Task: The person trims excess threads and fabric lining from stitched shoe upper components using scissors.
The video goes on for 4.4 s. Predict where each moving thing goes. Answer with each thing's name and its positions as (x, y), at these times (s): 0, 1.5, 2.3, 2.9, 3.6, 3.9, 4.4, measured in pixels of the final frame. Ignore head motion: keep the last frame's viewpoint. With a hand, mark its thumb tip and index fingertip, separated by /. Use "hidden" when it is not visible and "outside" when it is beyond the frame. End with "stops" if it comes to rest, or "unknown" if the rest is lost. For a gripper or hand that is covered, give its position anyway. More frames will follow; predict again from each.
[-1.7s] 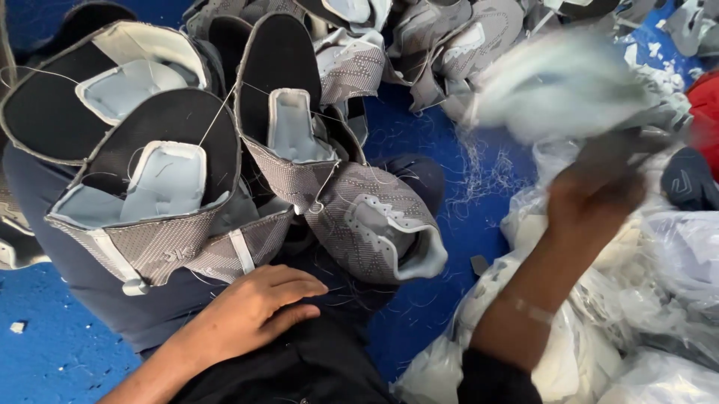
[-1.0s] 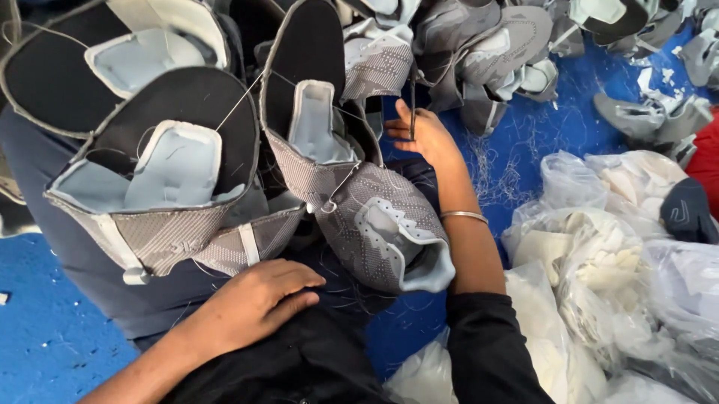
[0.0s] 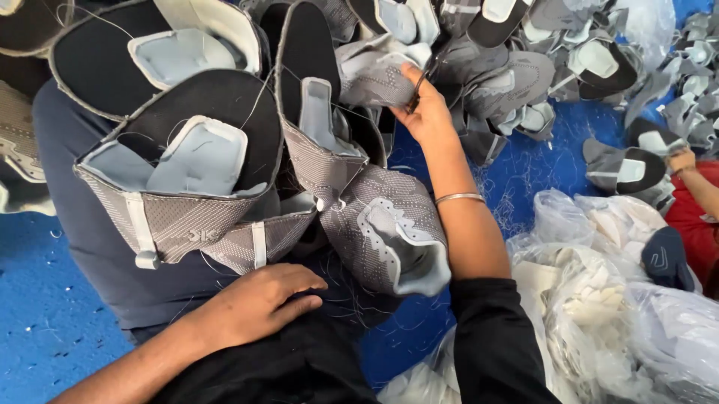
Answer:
metal scissors: (422, 79) (373, 232) (343, 240) (353, 232) (333, 241) (371, 219) (446, 218)
grey knit shoe upper: (376, 73) (262, 193) (175, 130) (178, 124) (179, 128) (177, 129) (199, 103)
grey knit shoe upper with black lining: hidden (345, 127) (352, 120) (344, 128) (344, 128) (364, 132) (397, 153)
left hand: (317, 303)/(323, 286) (314, 202)/(310, 176) (219, 143)/(240, 134) (199, 162)/(228, 134) (203, 179)/(238, 138) (212, 197)/(247, 163) (262, 210)/(279, 196)
right hand: (415, 65)/(400, 71) (311, 319)/(335, 263) (399, 281)/(333, 309) (410, 275)/(346, 300) (385, 285)/(342, 305) (405, 271)/(366, 290) (459, 264)/(414, 269)

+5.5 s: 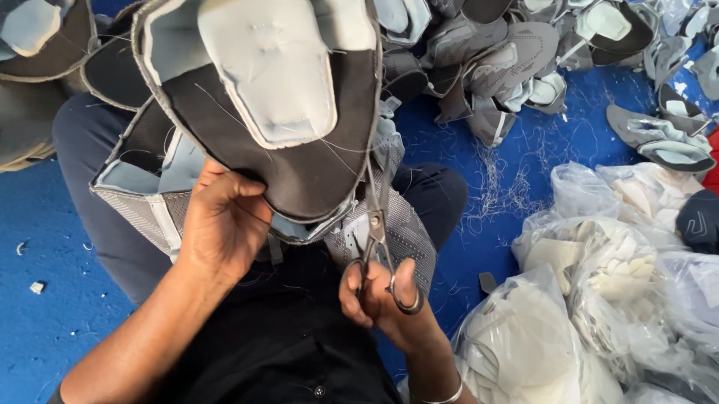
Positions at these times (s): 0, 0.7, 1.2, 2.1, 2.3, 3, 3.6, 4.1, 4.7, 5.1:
metal scissors: (376, 224) (414, 208) (410, 210) (375, 211) (363, 219) (338, 245) (334, 242) (326, 246) (327, 241) (337, 235)
grey knit shoe upper: (270, 95) (216, 96) (328, 134) (324, 139) (322, 136) (318, 138) (314, 137) (315, 137) (311, 139) (317, 136)
left hand: (254, 184)/(251, 144) (164, 171)/(160, 117) (345, 225)/(349, 199) (321, 197)/(339, 187) (299, 172)/(313, 160) (285, 173)/(297, 162) (294, 169)/(275, 149) (273, 173)/(274, 162) (274, 174)/(271, 167) (282, 176)/(267, 156)
right hand: (422, 260)/(352, 287) (431, 249)/(392, 262) (417, 248)/(381, 254) (360, 256)/(354, 256) (363, 268)/(355, 269) (392, 278)/(346, 305) (374, 283)/(338, 301) (370, 282)/(340, 306) (367, 279)/(338, 302) (384, 271)/(339, 296)

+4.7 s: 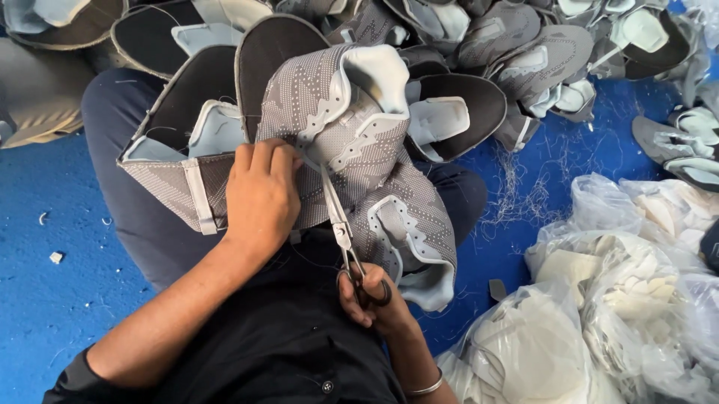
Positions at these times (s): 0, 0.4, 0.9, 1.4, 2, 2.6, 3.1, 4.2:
metal scissors: (342, 233) (352, 228) (338, 226) (345, 228) (333, 214) (361, 219) (364, 234) (346, 227)
grey knit shoe upper: (334, 129) (340, 126) (340, 125) (337, 121) (336, 120) (342, 122) (274, 83) (306, 125)
left hand: (295, 162)/(292, 155) (302, 164)/(289, 143) (289, 162)/(289, 150) (300, 163)/(293, 155) (296, 162)/(290, 151) (305, 205)/(270, 168) (254, 122)/(246, 100) (307, 162)/(308, 138)
right hand: (381, 275)/(349, 295) (398, 267)/(350, 289) (385, 265)/(341, 289) (389, 267)/(344, 289) (375, 250)/(338, 278) (385, 267)/(351, 280) (386, 284)/(350, 292) (364, 271)/(347, 283)

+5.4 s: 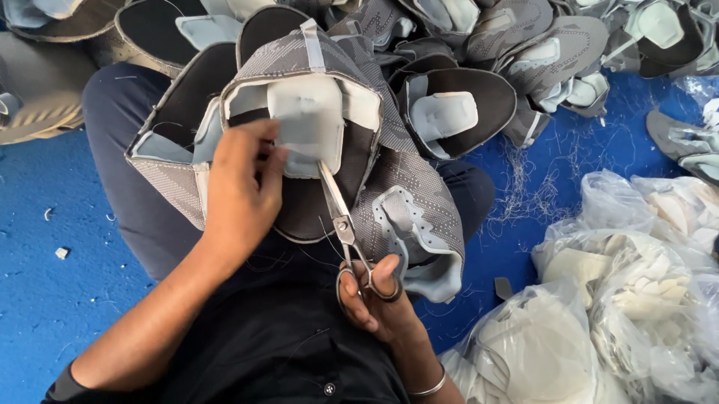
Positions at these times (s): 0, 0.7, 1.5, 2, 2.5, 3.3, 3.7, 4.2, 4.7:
metal scissors: (344, 229) (329, 226) (329, 221) (356, 234) (354, 235) (365, 217) (360, 236) (352, 225) (370, 254)
grey knit shoe upper: (306, 129) (301, 125) (308, 125) (318, 139) (322, 157) (322, 160) (323, 164) stops
left hand: (280, 150)/(277, 132) (280, 159)/(277, 151) (281, 134)/(260, 103) (284, 135)/(306, 86) (312, 130)/(312, 124) (317, 148)/(309, 137) (313, 153)/(312, 145) (306, 154)/(300, 147) (285, 178)/(290, 180)
right hand: (397, 259)/(352, 290) (386, 251)/(342, 291) (377, 253)/(339, 285) (392, 282)/(350, 293) (396, 287)/(352, 297) (392, 271)/(355, 278) (406, 285)/(357, 289) (382, 273)/(351, 287) (412, 303)/(372, 306)

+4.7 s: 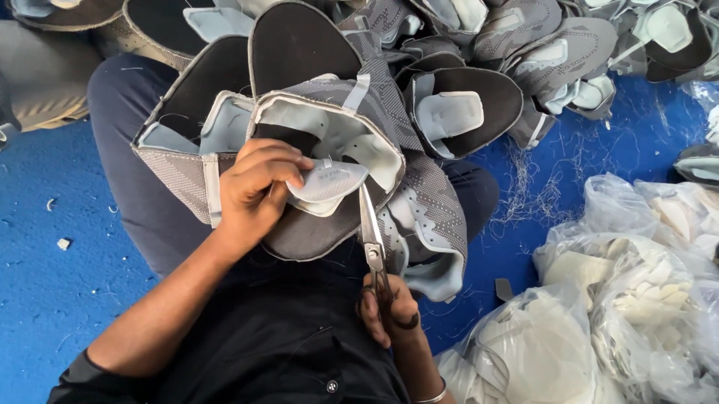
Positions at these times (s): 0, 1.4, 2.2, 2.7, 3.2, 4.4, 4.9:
metal scissors: (374, 256) (367, 258) (380, 258) (382, 263) (381, 266) (360, 252) (386, 242)
grey knit shoe upper: (326, 166) (324, 180) (325, 181) (330, 181) (326, 184) stops
left hand: (292, 178)/(298, 180) (328, 199)/(322, 183) (334, 196)/(338, 172) (353, 215)/(357, 188) (328, 189)/(335, 182) (312, 195)/(321, 187) (309, 188)/(305, 185)
right hand: (415, 305)/(375, 307) (414, 292)/(377, 312) (418, 295)/(383, 313) (424, 306)/(386, 317) (426, 304)/(386, 320) (413, 275)/(369, 317) (424, 275)/(386, 306)

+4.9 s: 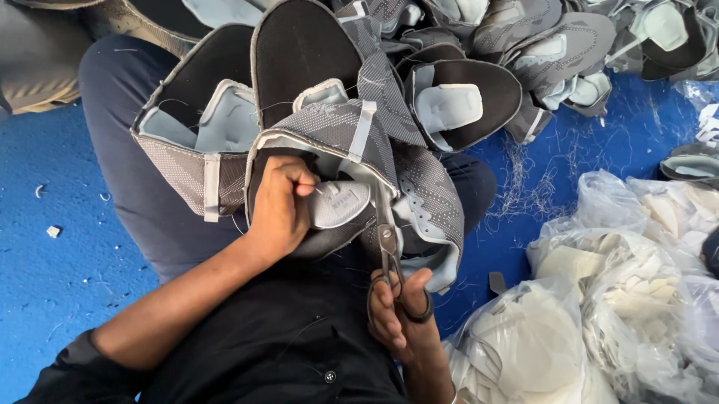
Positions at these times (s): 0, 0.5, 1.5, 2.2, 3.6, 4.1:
metal scissors: (386, 238) (384, 234) (377, 233) (397, 316) (393, 220) hidden
grey knit shoe upper: (322, 177) (324, 178) (330, 177) (370, 241) (300, 174) (300, 177)
left hand: (310, 182)/(306, 179) (317, 192)/(315, 186) (309, 187)/(258, 146) (305, 227)/(309, 222) (255, 169)/(271, 158) (217, 136)/(271, 135)
right hand: (424, 272)/(386, 301) (418, 264)/(381, 291) (399, 271)/(366, 287) (399, 300)/(369, 291) (389, 271)/(369, 267) (364, 280)/(360, 258)

